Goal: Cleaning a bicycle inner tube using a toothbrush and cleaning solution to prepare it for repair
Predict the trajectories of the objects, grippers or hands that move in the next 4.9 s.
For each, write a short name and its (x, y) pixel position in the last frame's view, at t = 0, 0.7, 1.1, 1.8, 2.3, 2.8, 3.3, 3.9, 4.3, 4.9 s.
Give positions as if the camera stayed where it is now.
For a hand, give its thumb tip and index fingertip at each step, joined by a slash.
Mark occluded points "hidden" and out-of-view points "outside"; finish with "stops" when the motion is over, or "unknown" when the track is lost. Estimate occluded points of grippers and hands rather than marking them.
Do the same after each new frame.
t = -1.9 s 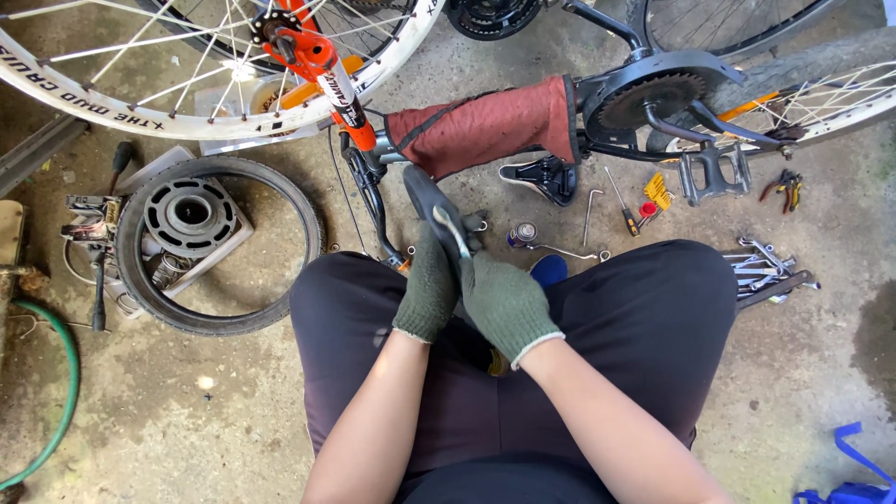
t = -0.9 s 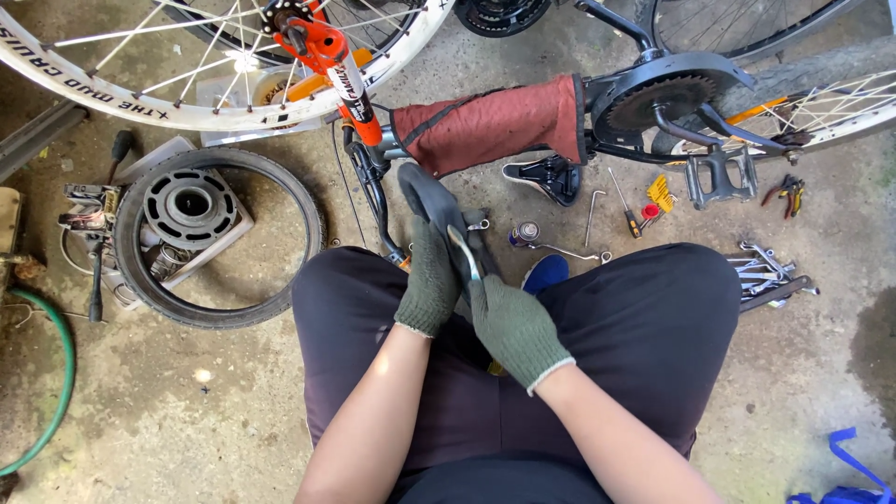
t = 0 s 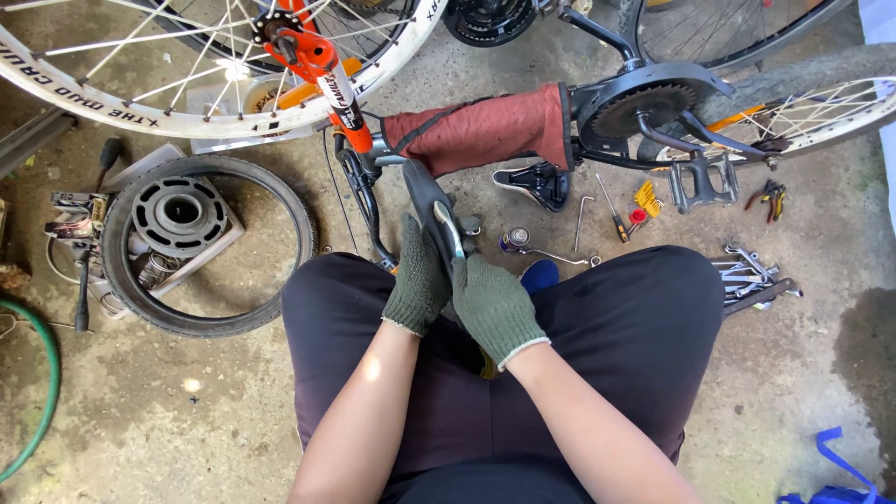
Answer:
black bicycle inner tube: (434, 217) (433, 214) (418, 224) (417, 225) (416, 220) (432, 219) (438, 211) (434, 217) (433, 220) (422, 231)
white and teal toothbrush: (454, 234) (456, 244) (450, 275) (452, 279) (445, 256) (456, 227) (462, 228) (458, 234) (460, 262) (453, 280)
left hand: (405, 227)/(439, 206) (425, 227)/(451, 212) (357, 223)/(413, 193) (373, 224)/(417, 200) (396, 223)/(425, 213) (428, 225)/(447, 221) (434, 229)/(459, 219) (412, 230)/(427, 222) (413, 230)/(432, 226) (401, 222)/(427, 209)
right hand: (459, 272)/(469, 273) (457, 291)/(458, 274) (458, 307)/(471, 317) (460, 309)/(473, 318) (455, 296)/(461, 289) (454, 277)/(472, 260) (465, 276)/(471, 268) (463, 278)/(471, 274) (471, 301)/(473, 293) (459, 313)/(474, 324)

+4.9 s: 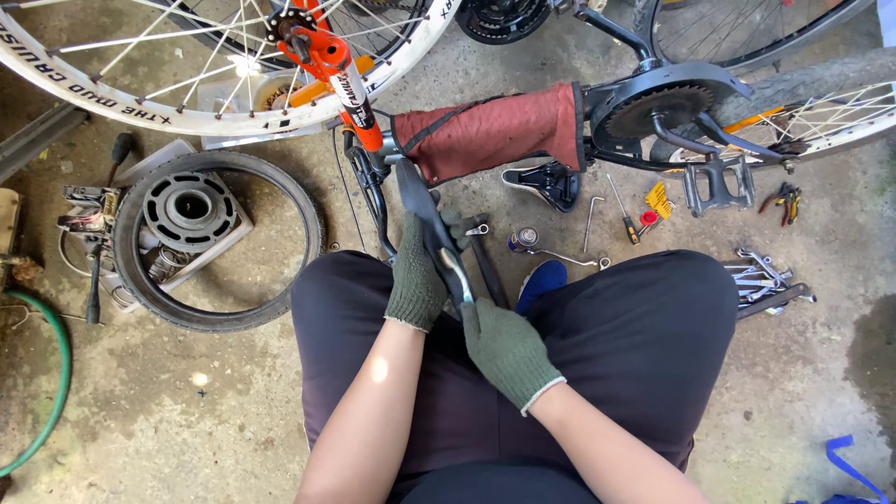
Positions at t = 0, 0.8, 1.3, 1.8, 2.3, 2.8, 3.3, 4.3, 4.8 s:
black bicycle inner tube: (430, 227) (440, 251) (450, 240) (436, 235) (427, 228) (434, 208) (434, 224) (434, 216) (434, 234)
white and teal toothbrush: (461, 277) (482, 273) (462, 237) (469, 281) (455, 271) (457, 234) (464, 260) (461, 236) (466, 279)
left hand: (410, 218)/(435, 204) (409, 200)/(440, 188) (422, 216)/(451, 206) (400, 208)/(442, 209) (405, 211)/(435, 194) (430, 213)/(457, 223) (392, 214)/(444, 189) (417, 221)/(471, 202) (376, 220)/(445, 197)
right hand: (467, 310)/(482, 321) (471, 314)/(479, 321) (478, 273)/(485, 267) (486, 314)/(497, 321) (472, 308)/(483, 306) (466, 271)/(484, 279) (477, 296)/(491, 302) (470, 282)/(487, 293) (477, 314)/(492, 324)

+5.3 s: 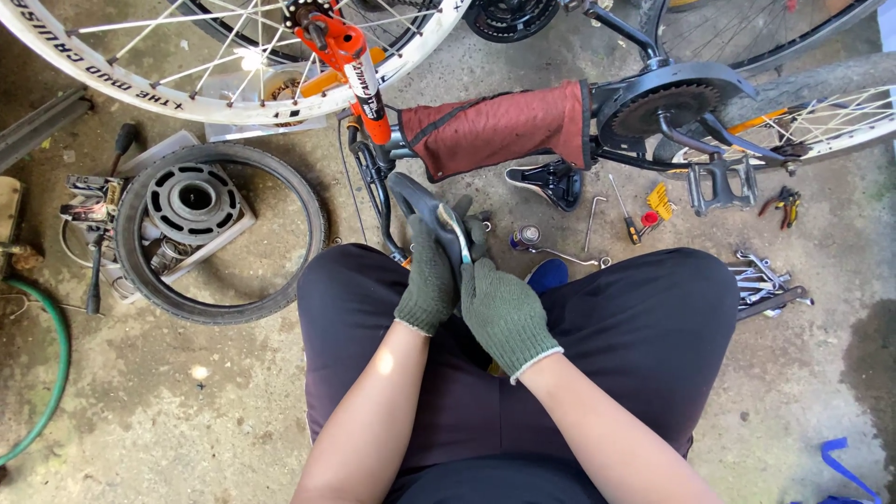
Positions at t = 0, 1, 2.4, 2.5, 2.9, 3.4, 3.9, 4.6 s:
black bicycle inner tube: (433, 220) (439, 211) (441, 242) (442, 239) (440, 252) (439, 233) (434, 232) (430, 223)
white and teal toothbrush: (459, 237) (459, 219) (480, 255) (477, 232) (459, 255) (463, 267) (462, 264) (458, 251)
left hand: (413, 221)/(459, 208) (423, 203)/(458, 200) (420, 197)/(439, 206) (422, 205)/(450, 211) (425, 213)/(458, 212) (417, 209)/(448, 213) (417, 214)/(437, 200) (408, 219)/(447, 210)
right hand: (466, 290)/(483, 298) (460, 264)/(480, 263) (501, 296)/(505, 289) (488, 271)/(499, 263) (474, 279)/(497, 295) (476, 299)/(493, 308) (474, 299)/(490, 305) (468, 286)/(486, 294)

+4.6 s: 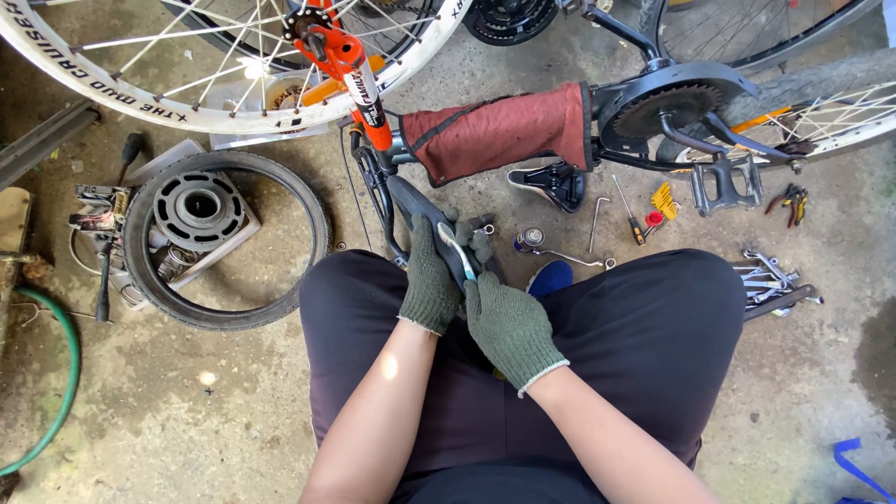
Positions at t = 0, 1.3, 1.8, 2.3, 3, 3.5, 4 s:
black bicycle inner tube: (433, 225) (444, 224) (447, 208) (460, 205) (447, 233) (433, 236) (431, 216)
white and teal toothbrush: (461, 253) (473, 263) (473, 238) (486, 226) (478, 275) (472, 288) (458, 255)
left hand: (410, 222)/(450, 212) (414, 214)/(446, 204) (440, 221)/(464, 225) (452, 235)/(476, 230) (418, 214)/(446, 205) (407, 204)/(431, 209) (418, 217)/(444, 212)
right hand: (471, 288)/(490, 296) (494, 293)/(501, 282) (491, 282)/(492, 272) (490, 278)/(501, 264) (492, 307)/(508, 315) (489, 319)/(505, 325) (471, 289)/(487, 294)

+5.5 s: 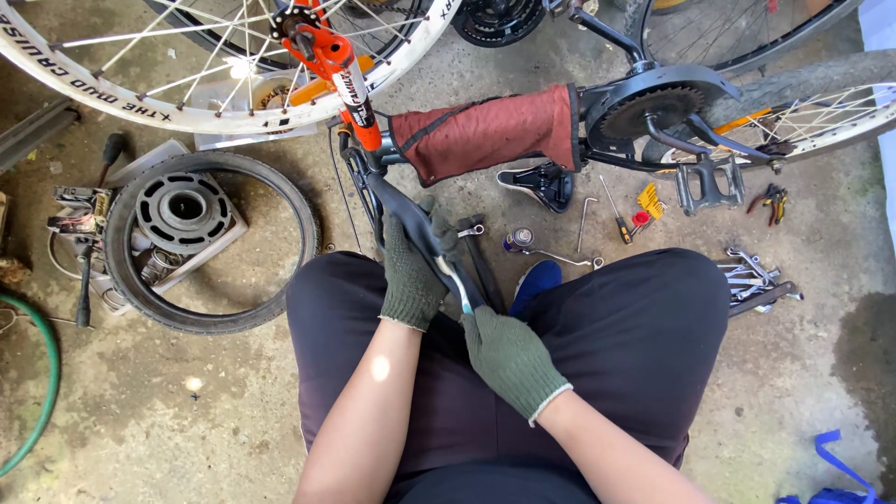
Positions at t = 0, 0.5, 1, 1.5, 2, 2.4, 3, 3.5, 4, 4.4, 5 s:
black bicycle inner tube: (423, 234) (415, 220) (417, 244) (415, 217) (420, 220) (420, 231) (436, 244) (421, 253) (440, 231) (440, 251) (436, 263)
white and teal toothbrush: (458, 286) (446, 259) (459, 287) (447, 248) (452, 252) (456, 273) (466, 254) (478, 299) (465, 227) (473, 252) (451, 258)
left hand: (383, 213)/(411, 206) (405, 215)/(435, 208) (375, 206)/(409, 210) (416, 222)/(442, 219) (415, 217)/(443, 207) (395, 211)/(427, 201) (395, 208)/(425, 199) (367, 208)/(395, 198) (415, 211)/(436, 209) (420, 217)/(436, 210) (408, 258)/(430, 245)
right hand: (468, 319)/(481, 324) (459, 290)/(477, 300) (472, 322)/(491, 328) (457, 281)/(477, 291) (464, 285)/(483, 292) (471, 306)/(490, 314) (481, 291)/(494, 299) (495, 333)/(506, 337) (449, 267)/(469, 240) (461, 292)/(471, 293) (468, 291)/(468, 283)

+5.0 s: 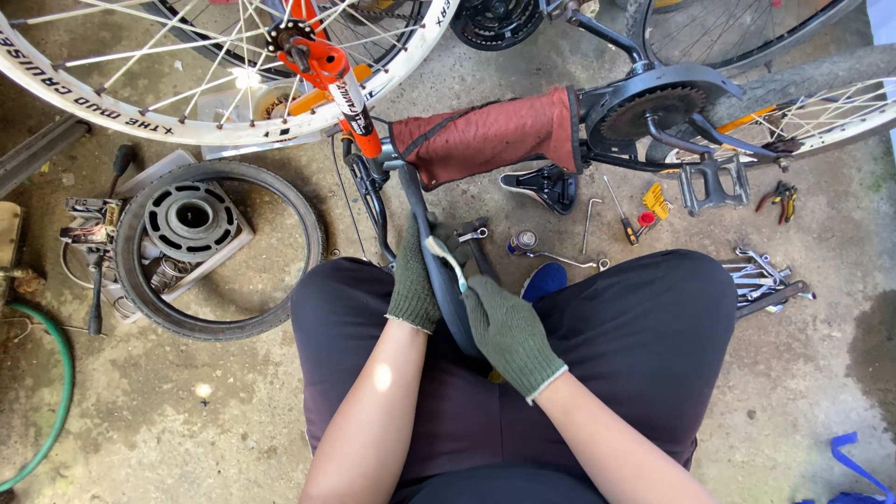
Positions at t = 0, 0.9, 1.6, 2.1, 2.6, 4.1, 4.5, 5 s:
black bicycle inner tube: (438, 269) (427, 247) (413, 238) (408, 249) (420, 243) (419, 239) (441, 265) (437, 245)
white and teal toothbrush: (452, 265) (449, 266) (440, 283) (436, 287) (441, 269) (438, 273) (467, 275) (463, 273)
left hand: (411, 264)/(433, 251) (401, 237)/(428, 226) (397, 222)/(418, 236) (380, 218)/(406, 229) (389, 217)/(414, 226) (402, 209)/(421, 212) (409, 214)/(427, 216) (398, 217)/(437, 205)
right hand: (469, 298)/(469, 289) (461, 305)/(466, 286) (450, 332)/(449, 321) (451, 335)/(450, 318) (448, 320)/(445, 306) (445, 311)/(434, 328) (481, 317)/(476, 311) (483, 303)/(501, 315)

